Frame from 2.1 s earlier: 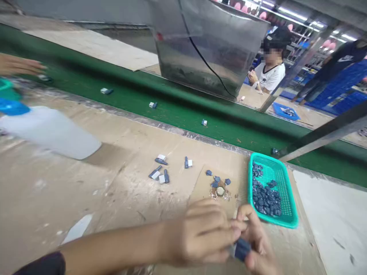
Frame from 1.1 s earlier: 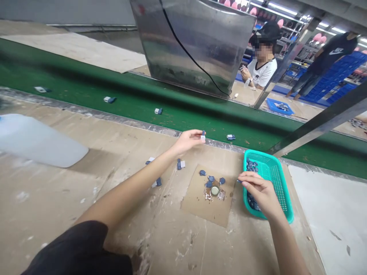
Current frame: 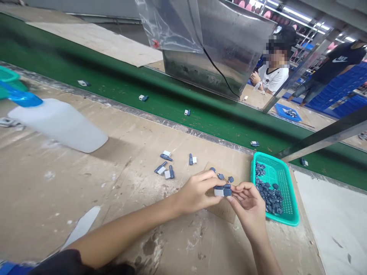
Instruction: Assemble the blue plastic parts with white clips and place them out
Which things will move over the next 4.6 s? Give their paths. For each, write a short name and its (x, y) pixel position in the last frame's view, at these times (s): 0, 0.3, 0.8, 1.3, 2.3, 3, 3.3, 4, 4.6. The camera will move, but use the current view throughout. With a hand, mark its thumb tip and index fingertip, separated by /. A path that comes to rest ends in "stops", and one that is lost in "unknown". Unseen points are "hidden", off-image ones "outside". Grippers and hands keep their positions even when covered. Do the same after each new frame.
blue plastic part with white clip: (221, 191) (232, 217) (238, 152) (315, 161) stops
blue plastic part with white clip: (187, 112) (187, 112) (187, 112) (195, 131) (213, 171) (225, 193) (260, 223) (278, 143) (278, 143)
blue plastic part with white clip: (143, 98) (143, 98) (143, 98) (143, 98) (143, 98) (143, 98) (143, 98) (143, 98) (205, 135)
small blue plastic cap: (228, 191) (236, 218) hidden hidden hidden hidden hidden hidden hidden
small blue plastic cap: hidden hidden hidden hidden (229, 185) (232, 197) (243, 240) hidden hidden
left hand: (221, 194)/(228, 186) (227, 214)/(238, 210) (236, 156)/(240, 152) (209, 122)/(209, 120) (216, 178)/(221, 169) (223, 199)/(232, 191) (230, 239)/(243, 232) (221, 125)/(221, 123) (200, 132)/(204, 133)
right hand: (229, 196)/(238, 191) (240, 222)/(224, 192) (270, 181)/(267, 176) (271, 180)/(267, 177) (231, 189)/(235, 187) (234, 198)/(240, 190) (257, 274)/(238, 218) (277, 193)/(268, 193) (244, 184)/(240, 181)

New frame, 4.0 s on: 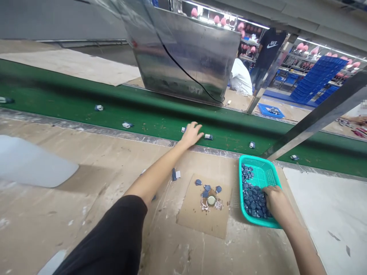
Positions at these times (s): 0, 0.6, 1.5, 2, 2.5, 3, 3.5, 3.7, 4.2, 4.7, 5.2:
blue plastic part with white clip: (183, 130) (179, 149) (199, 201) (204, 211) (221, 181) (206, 152) stops
blue plastic part with white clip: (127, 125) (127, 125) (127, 125) (127, 125) (127, 125) (153, 138) (175, 148) (174, 159) (175, 178) (177, 199) (188, 209)
small blue plastic cap: hidden (227, 192) (213, 200) (217, 207) hidden hidden hidden hidden hidden hidden hidden
small blue plastic cap: hidden hidden hidden hidden hidden hidden (258, 177) (243, 177) (212, 201) (215, 195) (211, 200)
left hand: (204, 134)/(204, 132) (178, 145)/(182, 146) (207, 206)/(209, 196) (212, 212)/(214, 205) (220, 181)/(222, 173) (186, 136)/(189, 133) (176, 146)/(178, 141) (176, 156)/(180, 151) (190, 171)/(190, 169) (201, 197)/(204, 187) (207, 205)/(210, 202)
right hand: (268, 195)/(260, 197) (228, 195)/(224, 192) (216, 202)/(226, 192) (214, 212)/(225, 204) (240, 192)/(246, 174) (272, 190)/(263, 187) (260, 175)/(257, 176) (246, 180)/(243, 175) (217, 202)/(208, 198) (215, 198)/(224, 191) (208, 207)/(220, 199)

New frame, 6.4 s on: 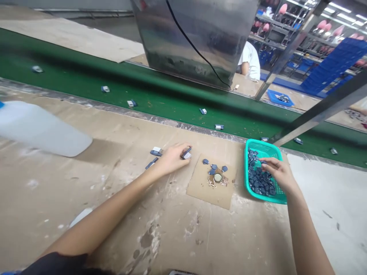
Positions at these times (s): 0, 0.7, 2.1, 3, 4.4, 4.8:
blue plastic part with white clip: (186, 154) (200, 175) (206, 182) (219, 124) stops
blue plastic part with white clip: (203, 111) (203, 111) (203, 111) (203, 111) (196, 179) (192, 187)
small blue plastic cap: (260, 161) (225, 172) (215, 183) hidden hidden hidden
left hand: (189, 160)/(193, 149) (206, 185)/(209, 176) (213, 189)/(212, 185) (209, 117)/(205, 114) (201, 179)/(204, 177) (202, 182)/(204, 184)
right hand: (262, 165)/(260, 161) (226, 176)/(226, 168) (215, 186)/(225, 174) (267, 166)/(263, 160) (223, 180)/(215, 173) (219, 180)/(225, 171)

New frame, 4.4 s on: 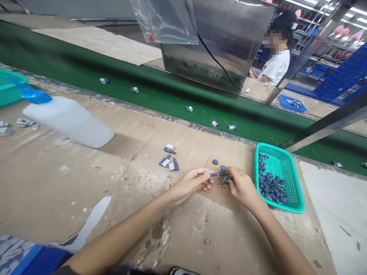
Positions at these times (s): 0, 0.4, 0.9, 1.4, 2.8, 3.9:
blue plastic part with white clip: (211, 175) (211, 182) (212, 186) (217, 186) (312, 157) (312, 157)
blue plastic part with white clip: (189, 108) (189, 108) (189, 108) (189, 108) (219, 143) (223, 165)
small blue plastic cap: (228, 178) (230, 178) (220, 186) (224, 187) hidden hidden
left hand: (213, 177)/(215, 176) (214, 180)/(215, 183) (215, 194)/(218, 188) (220, 193)/(226, 189) (217, 154)/(220, 144) (225, 178)/(225, 177)
right hand: (232, 181)/(224, 173) (230, 179)/(235, 171) (222, 186)/(230, 177) (223, 192)/(226, 181) (234, 175)/(229, 173) (227, 178)/(239, 167)

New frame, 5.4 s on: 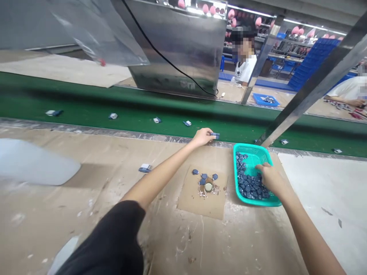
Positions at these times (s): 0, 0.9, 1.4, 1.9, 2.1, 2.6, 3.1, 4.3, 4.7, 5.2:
blue plastic part with white clip: (214, 135) (193, 144) stops
blue plastic part with white clip: (188, 123) (192, 131) (170, 206) (171, 200) (172, 198) (177, 202) (174, 212) (179, 141) stops
blue plastic part with white clip: (148, 186) (148, 186) (148, 186) (148, 186) (148, 186) (148, 186) (148, 186) (152, 187) (157, 178) (172, 176)
small blue plastic cap: hidden (247, 162) (205, 184) (207, 186) (207, 187) (194, 196) (195, 203) hidden hidden hidden
small blue plastic cap: hidden hidden hidden hidden hidden hidden hidden (251, 175) (254, 172) (207, 184)
left hand: (216, 139)/(215, 137) (192, 130)/(193, 128) (183, 212)/(186, 197) (181, 200)/(188, 195) (185, 201)/(189, 194) (191, 203)/(192, 199) (193, 213)/(193, 206) (161, 190)/(156, 184) (158, 181)/(160, 169) (180, 180)/(185, 175)
right hand: (265, 173)/(254, 170) (247, 164)/(247, 160) (206, 184)/(206, 181) (212, 187)/(204, 186) (210, 187)/(206, 185) (195, 196)/(205, 184) (194, 208)/(202, 196) (253, 177)/(253, 174) (250, 175)/(253, 170) (208, 184)/(206, 182)

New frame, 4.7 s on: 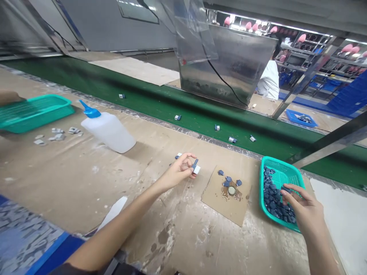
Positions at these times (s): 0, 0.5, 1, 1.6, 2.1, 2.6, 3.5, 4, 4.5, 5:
blue plastic part with white clip: (196, 167) (210, 169) (211, 174) (213, 179) (217, 186) (234, 184) (263, 141) stops
blue plastic part with white clip: (252, 138) (252, 138) (252, 138) (252, 138) (252, 138) (252, 138) (301, 154) (314, 158) (273, 166) (200, 182)
blue plastic part with white clip: (178, 118) (178, 118) (178, 118) (178, 118) (178, 118) (178, 118) (178, 118) (213, 123) (240, 128) (178, 153)
small blue plastic cap: (284, 189) (234, 185) (231, 189) (236, 184) (224, 190) (239, 188) hidden hidden hidden hidden
left hand: (194, 170)/(196, 160) (212, 174)/(216, 171) (213, 183)/(216, 169) (214, 180)/(218, 183) (221, 197)/(221, 193) (237, 194)/(241, 186) (276, 142)/(274, 138) (244, 133)/(240, 129) (229, 137)/(228, 136) (184, 158)/(190, 153)
right hand: (280, 190)/(282, 186) (236, 186)/(233, 184) (237, 195)/(227, 187) (237, 186)/(243, 181) (224, 188)/(234, 183) (239, 189)/(247, 190) (274, 197)/(268, 185) (317, 163)/(315, 158) unknown

